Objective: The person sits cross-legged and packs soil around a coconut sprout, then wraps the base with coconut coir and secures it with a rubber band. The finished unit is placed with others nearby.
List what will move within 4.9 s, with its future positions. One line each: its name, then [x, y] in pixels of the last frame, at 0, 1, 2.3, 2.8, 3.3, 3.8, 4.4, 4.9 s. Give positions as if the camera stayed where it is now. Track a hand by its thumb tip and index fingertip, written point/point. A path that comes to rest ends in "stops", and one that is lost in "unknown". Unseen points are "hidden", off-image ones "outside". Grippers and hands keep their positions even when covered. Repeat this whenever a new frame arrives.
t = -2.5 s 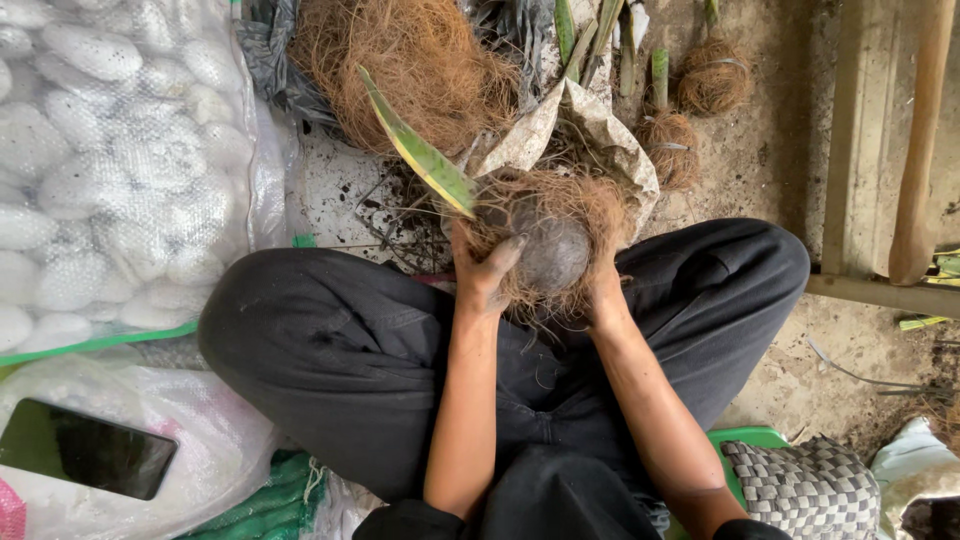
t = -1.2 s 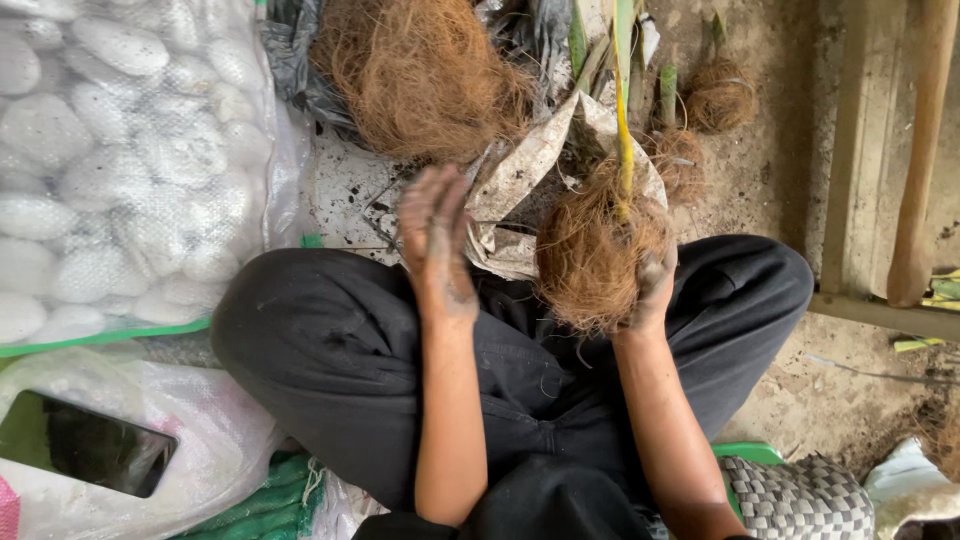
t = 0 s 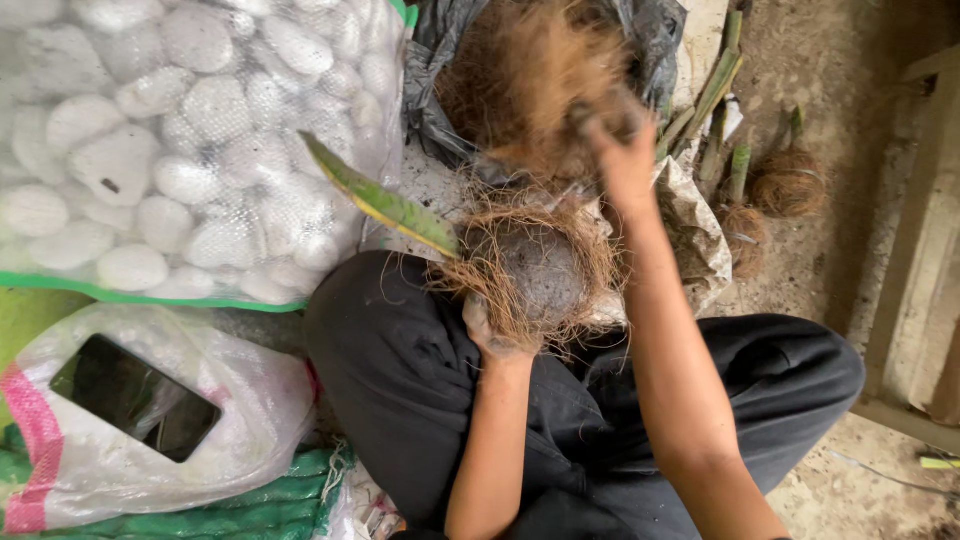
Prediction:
coir-wrapped soil ball with green leaf: [531, 270] [553, 266] [564, 294] [587, 300] [592, 301] [598, 307] [599, 312] [590, 309]
handful of loose coconut coir: [547, 87] [734, 268] [628, 318] [611, 319] [625, 323] [609, 317] hidden hidden
left hand: [480, 297]/[501, 265] [519, 262]/[543, 244] [502, 292]/[533, 265] [555, 269]/[598, 248] [558, 264]/[594, 246] [554, 267]/[590, 248] [556, 274]/[589, 254] [563, 267]/[582, 243]
right hand: [581, 122]/[587, 103] [724, 265]/[751, 224] [683, 337]/[681, 269] [620, 349]/[632, 295] [653, 327]/[654, 272] [788, 411]/[735, 298] [598, 339]/[660, 210] [595, 327]/[610, 259]

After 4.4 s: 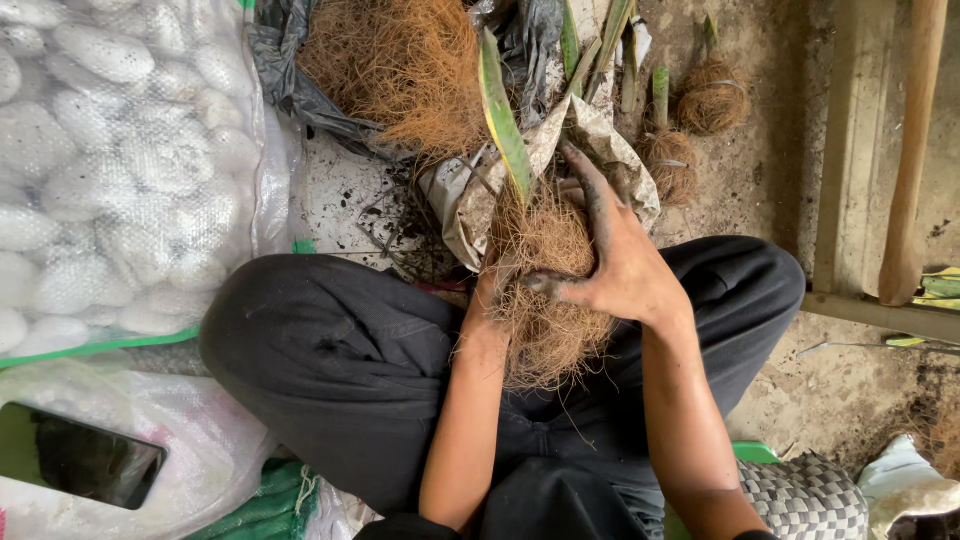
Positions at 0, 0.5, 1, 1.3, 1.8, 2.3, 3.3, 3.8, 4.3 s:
coir-wrapped soil ball with green leaf: [543, 267] [531, 266] [536, 258] [537, 249] [502, 240] [506, 239] [630, 231] [577, 296] [576, 292]
left hand: [496, 238]/[529, 210] [500, 229]/[518, 201] [513, 234]/[516, 200] [510, 232]/[515, 199] [465, 234]/[489, 196] [459, 238]/[483, 199] [529, 323]/[503, 232] [542, 329]/[535, 197] [555, 287]/[553, 240]
right hand: [541, 294]/[575, 151] [529, 284]/[535, 212] [566, 267]/[547, 190] [646, 306]/[624, 188] [664, 329]/[694, 239] [542, 336]/[664, 223] [669, 267]/[628, 192] [625, 255]/[576, 239] [661, 268]/[634, 230]

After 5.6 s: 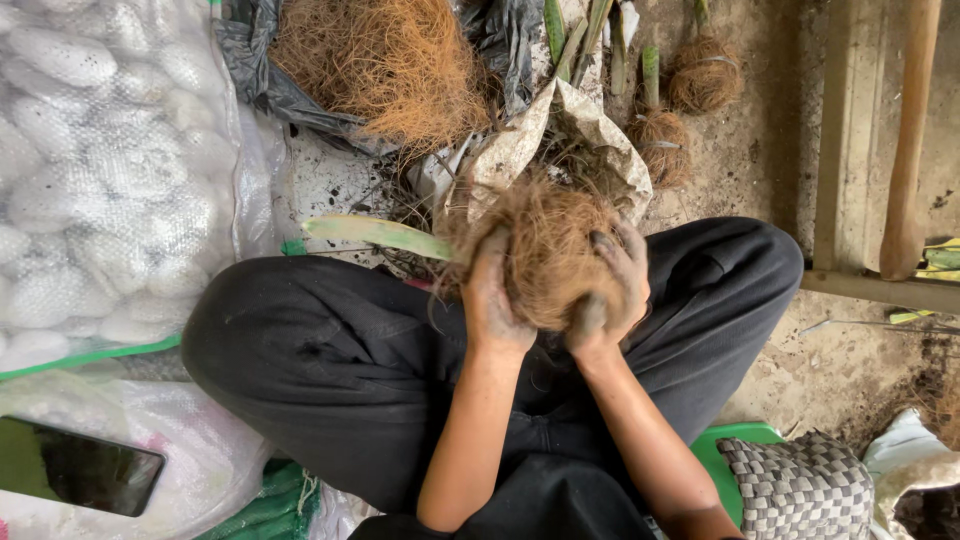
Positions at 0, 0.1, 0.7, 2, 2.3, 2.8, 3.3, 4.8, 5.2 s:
coir-wrapped soil ball with green leaf: [549, 255] [558, 256] [551, 267] [569, 273] [564, 279] [563, 278] [554, 266] [559, 258] [542, 266]
left hand: [498, 237]/[521, 215] [508, 244]/[524, 217] [488, 229]/[516, 206] [526, 253]/[549, 221] [507, 238]/[522, 231] [514, 245]/[536, 234] [515, 236]/[525, 199] [514, 235]/[526, 205] [477, 234]/[512, 222]
right hand: [587, 309]/[605, 236] [611, 280]/[610, 225] [606, 323]/[604, 227] [605, 284]/[602, 232] [606, 288]/[622, 210] [604, 257]/[599, 207] [583, 230]/[564, 198] [576, 255]/[579, 212] [563, 330]/[579, 238]

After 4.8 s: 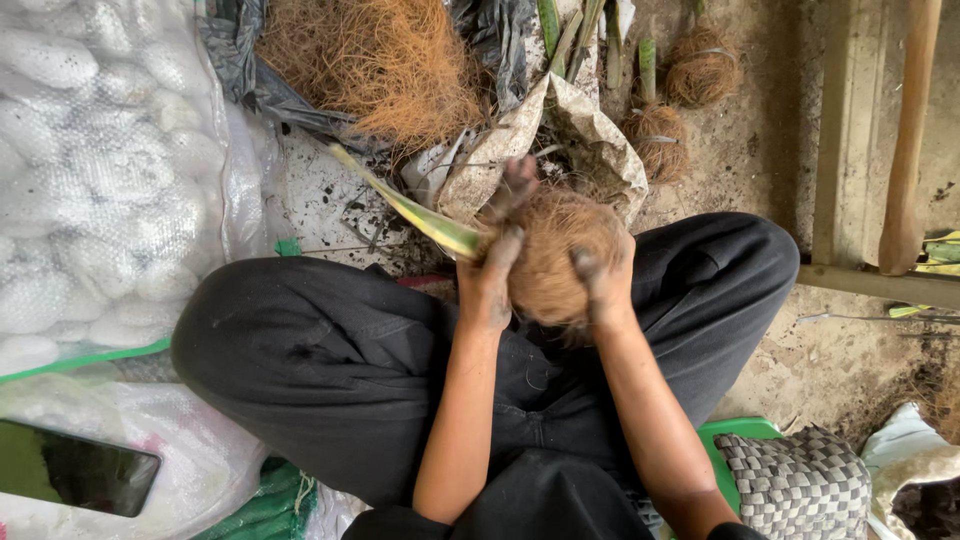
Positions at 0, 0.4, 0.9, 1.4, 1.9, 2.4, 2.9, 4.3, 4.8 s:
coir-wrapped soil ball with green leaf: [555, 255] [537, 264] [547, 268] [540, 254] [555, 273] [545, 266] [550, 270] [548, 251] [549, 263]
left hand: [509, 233]/[521, 202] [472, 232]/[507, 219] [487, 235]/[509, 216] [501, 227]/[501, 208] [520, 236]/[538, 216] [445, 224]/[519, 196] [507, 229]/[532, 221] [485, 230]/[484, 180] [490, 226]/[492, 214]
right hand: [571, 252]/[575, 208] [558, 328]/[574, 235] [584, 296]/[602, 207] [576, 257]/[576, 196] [593, 261]/[581, 198] [550, 297]/[575, 243] [602, 261]/[590, 203] [583, 260]/[590, 227] [609, 272]/[601, 202]

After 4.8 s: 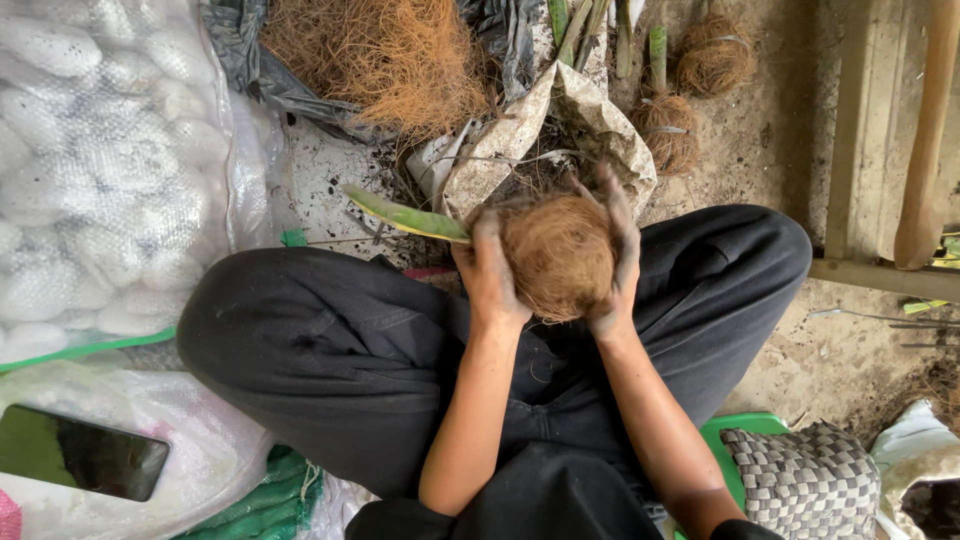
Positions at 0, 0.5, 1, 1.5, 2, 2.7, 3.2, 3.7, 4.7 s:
coir-wrapped soil ball with green leaf: [555, 255] [556, 257] [551, 257] [556, 257] [567, 263] [540, 246] [570, 252] [519, 243] [561, 270]
left hand: [496, 218]/[498, 206] [498, 219]/[519, 208] [497, 218]/[508, 204] [521, 224]/[533, 198] [535, 227]/[547, 214] [463, 211]/[500, 200] [521, 224]/[542, 196] [445, 217]/[486, 198] [546, 233]/[552, 210]
right hand: [616, 264]/[609, 194] [605, 287]/[612, 201] [585, 261]/[591, 198] [587, 246]/[583, 194] [602, 245]/[578, 202] [552, 295]/[617, 211] [618, 264]/[614, 206] [619, 275]/[681, 194] [603, 238]/[577, 200]

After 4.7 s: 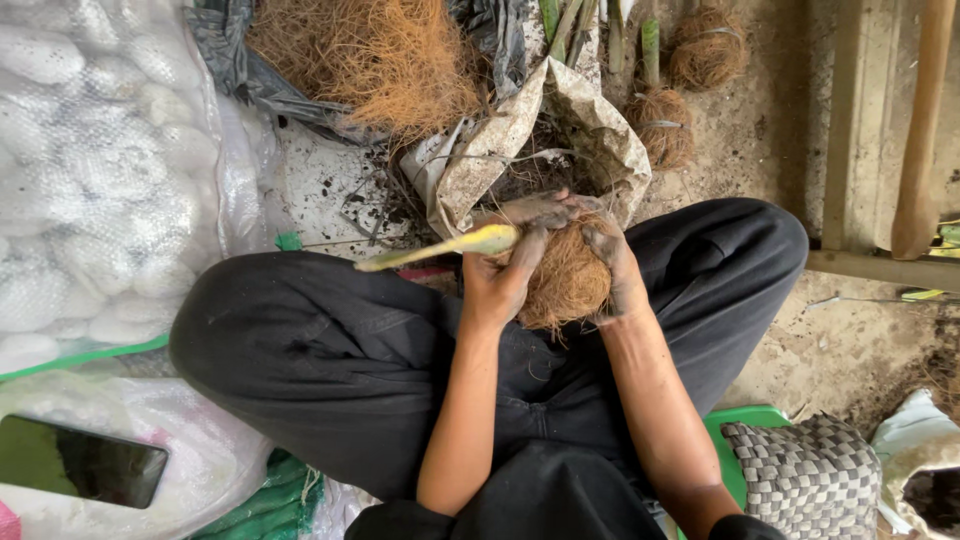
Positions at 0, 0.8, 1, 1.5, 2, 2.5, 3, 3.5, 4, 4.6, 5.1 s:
coir-wrapped soil ball with green leaf: [558, 267] [532, 245] [554, 248] [539, 249] [541, 252] [535, 260] [552, 265] [514, 235] [527, 240] [556, 270] [565, 267]
left hand: [541, 230]/[547, 207] [483, 217]/[483, 201] [528, 235]/[530, 201] [494, 217]/[504, 204] [487, 219]/[502, 211] [483, 217]/[500, 210] [505, 222]/[537, 210] [428, 217]/[468, 186] [438, 228]/[474, 201] [485, 242]/[524, 221] [497, 229]/[527, 206]
right hand: [599, 234]/[572, 196] [559, 293]/[585, 198] [582, 261]/[579, 202] [571, 263]/[568, 205] [644, 255]/[608, 186] [573, 322]/[558, 221] [615, 228]/[570, 198] [596, 300]/[626, 207] [690, 264]/[685, 202] [667, 305]/[637, 200] [644, 264]/[628, 211]

